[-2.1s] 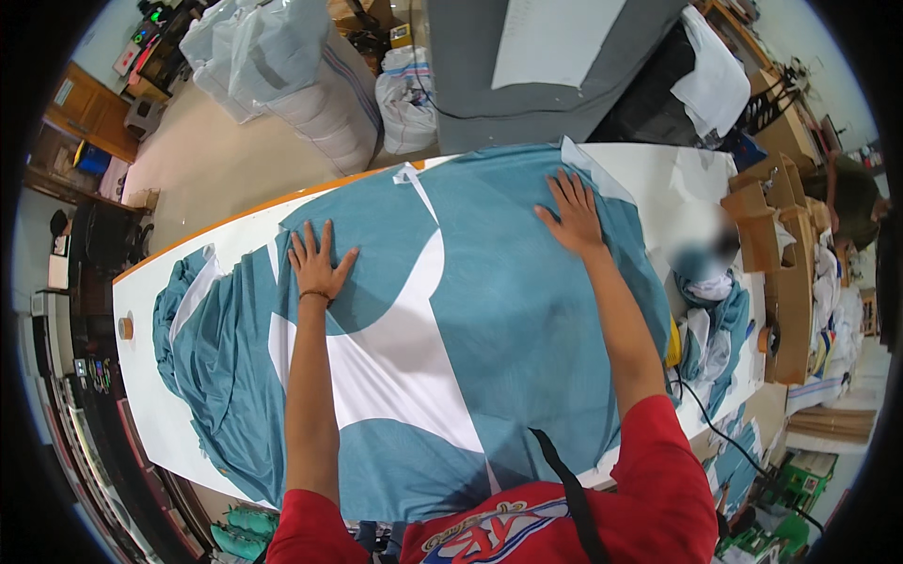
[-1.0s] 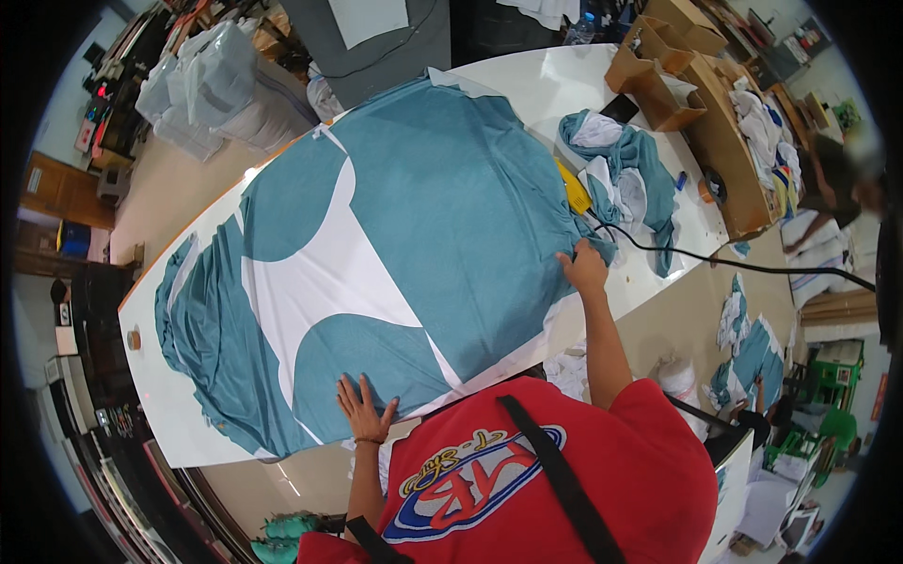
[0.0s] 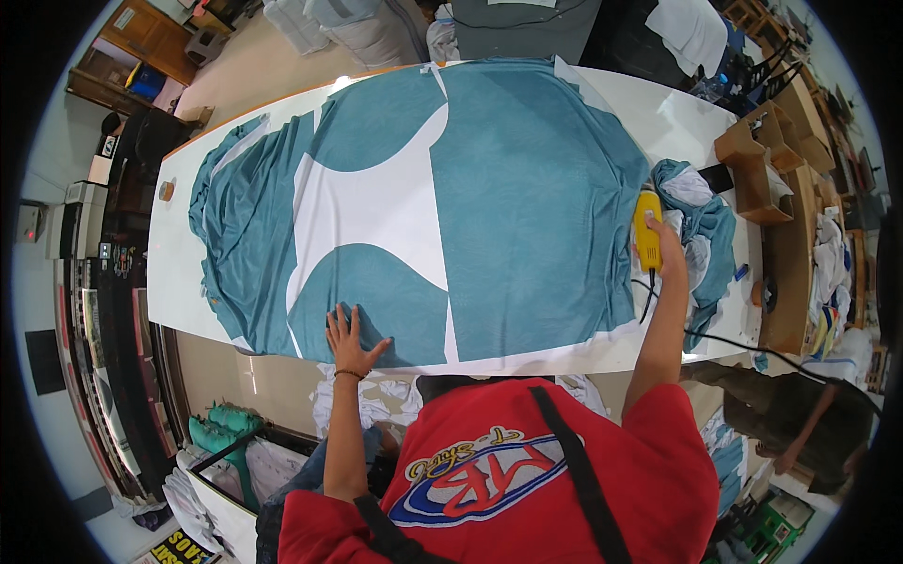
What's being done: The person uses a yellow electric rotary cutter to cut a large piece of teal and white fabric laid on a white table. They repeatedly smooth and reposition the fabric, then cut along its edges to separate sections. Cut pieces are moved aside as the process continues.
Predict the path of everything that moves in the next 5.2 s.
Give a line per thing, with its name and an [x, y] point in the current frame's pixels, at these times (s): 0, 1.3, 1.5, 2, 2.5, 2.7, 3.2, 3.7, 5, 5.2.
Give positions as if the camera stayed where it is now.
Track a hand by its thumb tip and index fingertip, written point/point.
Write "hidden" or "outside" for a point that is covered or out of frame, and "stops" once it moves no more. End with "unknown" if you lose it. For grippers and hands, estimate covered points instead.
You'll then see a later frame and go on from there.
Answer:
yellow electric rotary cutter: [648, 226] [550, 352] [549, 345] [550, 363] [495, 397] [478, 415] [478, 424] [475, 419] [473, 395] [472, 384]
left hand: [389, 343]/[353, 307] [406, 326]/[395, 281] stops
right hand: [647, 218]/[642, 225] [546, 356]/[565, 343] [539, 355]/[563, 341] [539, 375]/[558, 358] [487, 422]/[512, 402] [471, 439]/[500, 416] [468, 444]/[505, 423] [467, 442]/[503, 420] [475, 409]/[503, 401] [474, 400]/[503, 392]

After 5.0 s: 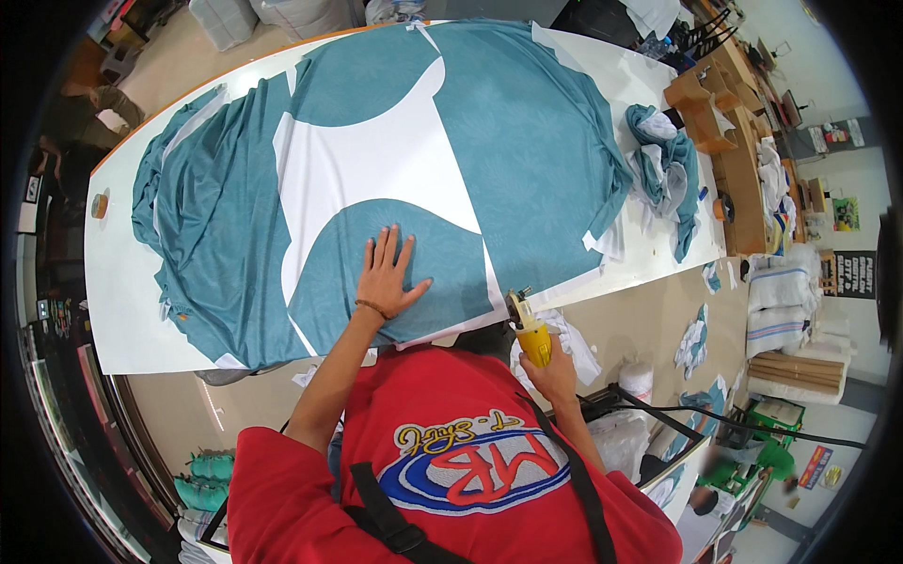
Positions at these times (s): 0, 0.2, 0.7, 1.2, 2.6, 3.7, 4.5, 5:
yellow electric rotary cutter: [531, 334] [528, 323] [518, 285] [505, 233] [467, 116] [587, 243] [596, 254] [576, 266]
large teal and white fabric: [374, 179] [374, 179] [374, 179] [374, 179] [374, 179] [380, 183] [364, 206] [364, 208]
left hand: [427, 282]/[409, 237] [427, 281]/[410, 237] [429, 283]/[411, 238] [431, 283]/[413, 240] [434, 287]/[419, 245] [403, 268]/[368, 240] [396, 249]/[349, 222] [381, 219]/[343, 191]
right hand: [523, 355]/[544, 340] [520, 345]/[543, 330] [512, 310]/[535, 296] [500, 259]/[522, 248] [460, 134]/[480, 126] [579, 252]/[577, 249] [590, 268]/[591, 258] [570, 284]/[575, 269]

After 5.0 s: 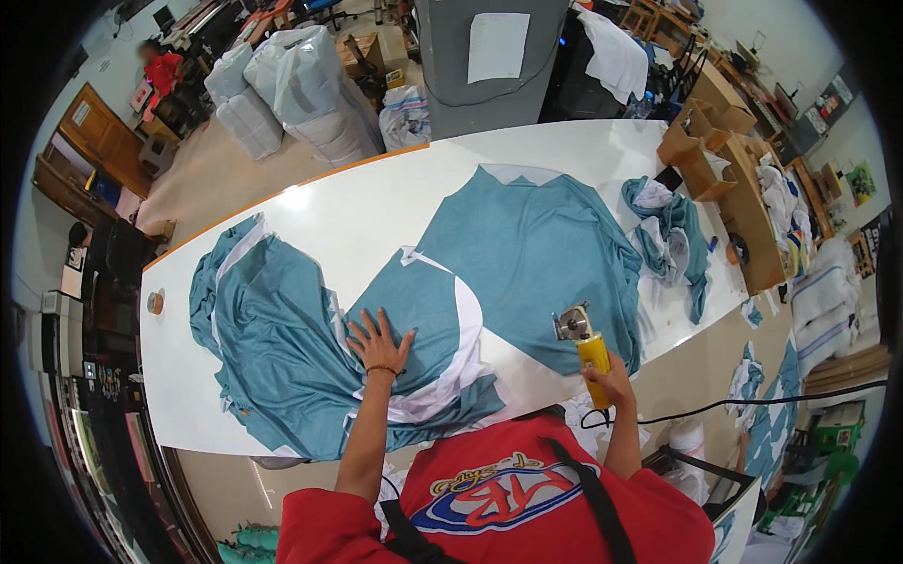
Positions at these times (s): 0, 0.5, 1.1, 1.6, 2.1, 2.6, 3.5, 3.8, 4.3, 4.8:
yellow electric rotary cutter: [590, 354] [559, 375] [511, 371] [508, 353] [510, 343] [508, 316] [475, 267] [455, 255] [449, 252] [588, 327]
large teal and white fabric: [398, 324] [393, 332] [376, 324] [360, 316] [360, 316] [360, 316] [360, 316] [360, 316] [360, 316] [289, 333]
left hand: [412, 334]/[378, 311] [481, 394]/[478, 386] [420, 348]/[413, 326] [430, 352]/[417, 327] [429, 351]/[416, 325] [428, 353]/[415, 327] [427, 356]/[415, 331] [428, 356]/[416, 331] [427, 355]/[415, 330] [358, 318]/[331, 312]
right hand: [585, 372]/[590, 357] [554, 397]/[565, 382] [505, 394]/[530, 381] [499, 373]/[526, 362] [503, 364]/[530, 352] [510, 341]/[530, 321] [488, 288]/[492, 257] [471, 275]/[474, 246] [463, 273]/[468, 245] [583, 344]/[589, 337]

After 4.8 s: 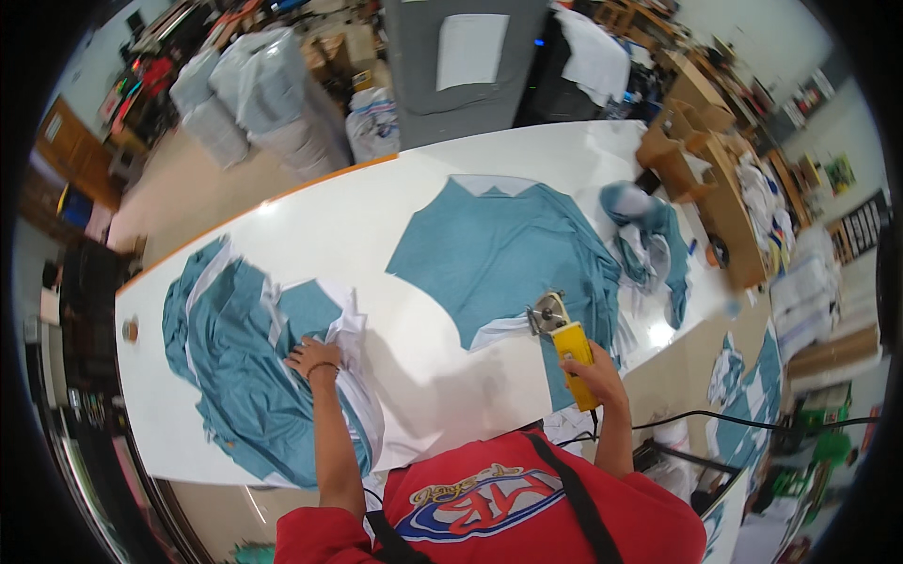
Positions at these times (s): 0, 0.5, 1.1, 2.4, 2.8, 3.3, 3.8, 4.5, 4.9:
yellow electric rotary cutter: [569, 345] [619, 399] [581, 346] [576, 385] [570, 377] [572, 418] [559, 431] [557, 417] [555, 401]
teal shirt panel: [505, 261] [523, 265] [388, 253] [422, 294] [419, 272] [411, 292] stops
left hand: [333, 342]/[304, 336] [507, 261]/[497, 231] [355, 290]/[325, 279] [447, 224]/[428, 199] [478, 320]/[463, 284] [480, 373]/[469, 335] [487, 387]/[475, 346] stops
right hand: [564, 364]/[570, 354] [609, 412]/[615, 406] [578, 362]/[583, 358] [571, 400]/[579, 394] [567, 394]/[578, 386] [565, 440]/[582, 426] [552, 450]/[573, 437] [551, 436]/[572, 424] [548, 421]/[569, 407]

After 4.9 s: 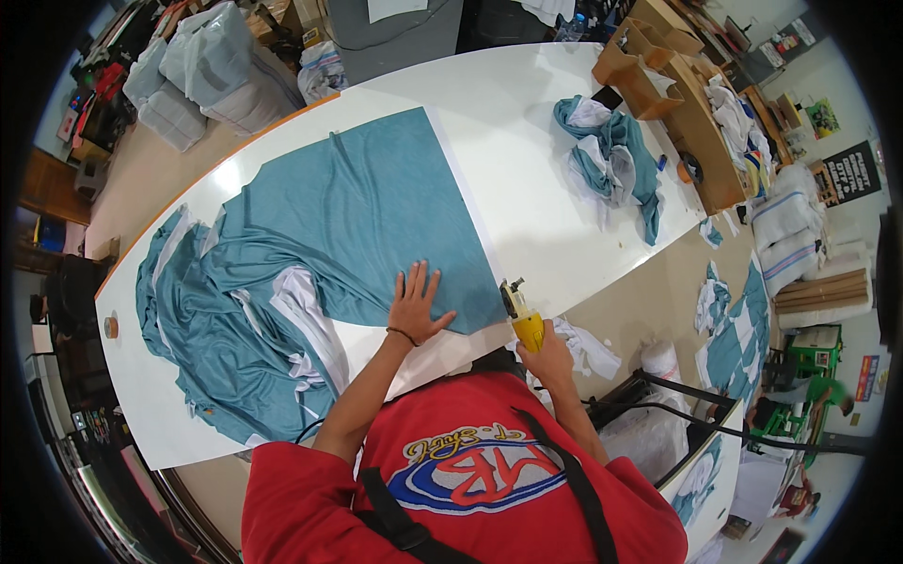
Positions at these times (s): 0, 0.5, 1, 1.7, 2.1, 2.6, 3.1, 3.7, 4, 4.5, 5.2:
yellow electric rotary cutter: [525, 323] [508, 274] [488, 216] [455, 141] [439, 107] [523, 186] [561, 253] [552, 242] [564, 235] [554, 191] [554, 176]
large teal and white fabric: [229, 343] [229, 343] [229, 343] [229, 343] [229, 343] [229, 343] [229, 343] [229, 343] [229, 343] [229, 343] [248, 356]
teal shirt panel: [367, 223] [367, 223] [367, 223] [367, 223] [367, 223] [336, 204] [182, 260] [164, 284] stops
thin white fabric strip: hidden hidden hidden hidden [474, 204] [474, 204] [474, 204] [474, 204] [474, 204] [450, 289] hidden
left hand: [452, 313]/[435, 271] [454, 315]/[437, 273] [456, 318]/[439, 276] [459, 320]/[442, 282] [459, 323]/[443, 284] [366, 239]/[336, 230] [142, 247]/[136, 244] [229, 238]/[212, 238] [474, 267]/[464, 241] [451, 335]/[456, 328] [334, 355]/[318, 358]
right hand: [520, 345]/[542, 329] [506, 301]/[529, 283] [489, 244]/[510, 229] [457, 167]/[478, 152] [441, 129]/[460, 117] [520, 197]/[523, 192] [559, 257]/[559, 255] [547, 250]/[551, 250] [555, 243]/[558, 244] [551, 202]/[552, 202] [556, 188]/[565, 168]

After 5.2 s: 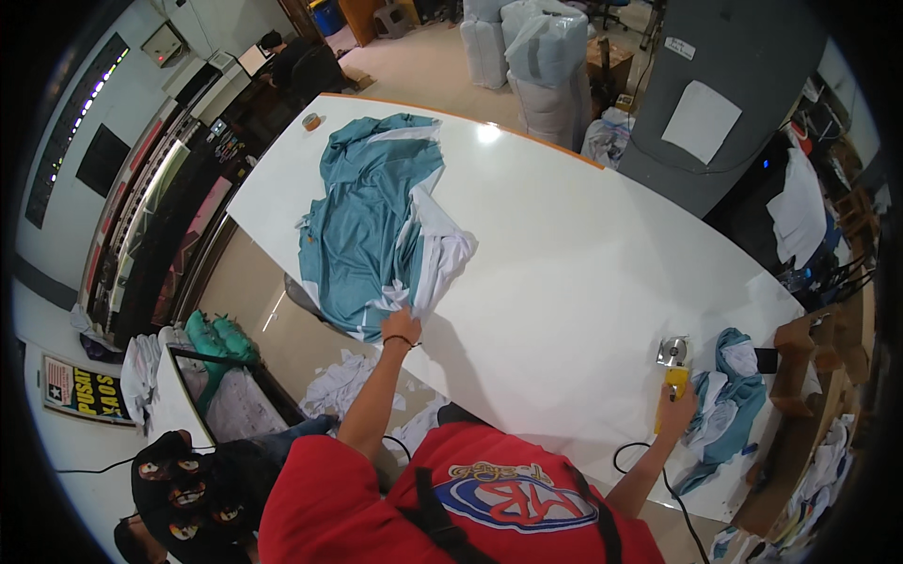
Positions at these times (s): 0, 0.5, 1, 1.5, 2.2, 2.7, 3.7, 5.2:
large teal and white fabric: [375, 247] [417, 252] [442, 277] [441, 265] [493, 296] [406, 235] [515, 214] [517, 266]
left hand: [421, 314]/[410, 303] [500, 438]/[528, 447] [397, 327]/[409, 232] [377, 364]/[404, 331] [495, 285]/[519, 248] [223, 79]/[230, 70] [222, 114]/[227, 104] [430, 331]/[406, 282]
right hand: [667, 388]/[687, 382] [517, 375]/[514, 353] [554, 330]/[561, 326] [490, 380]/[474, 348] [516, 319]/[525, 299] [592, 382]/[599, 353] [794, 362]/[804, 355] [572, 414]/[598, 404]

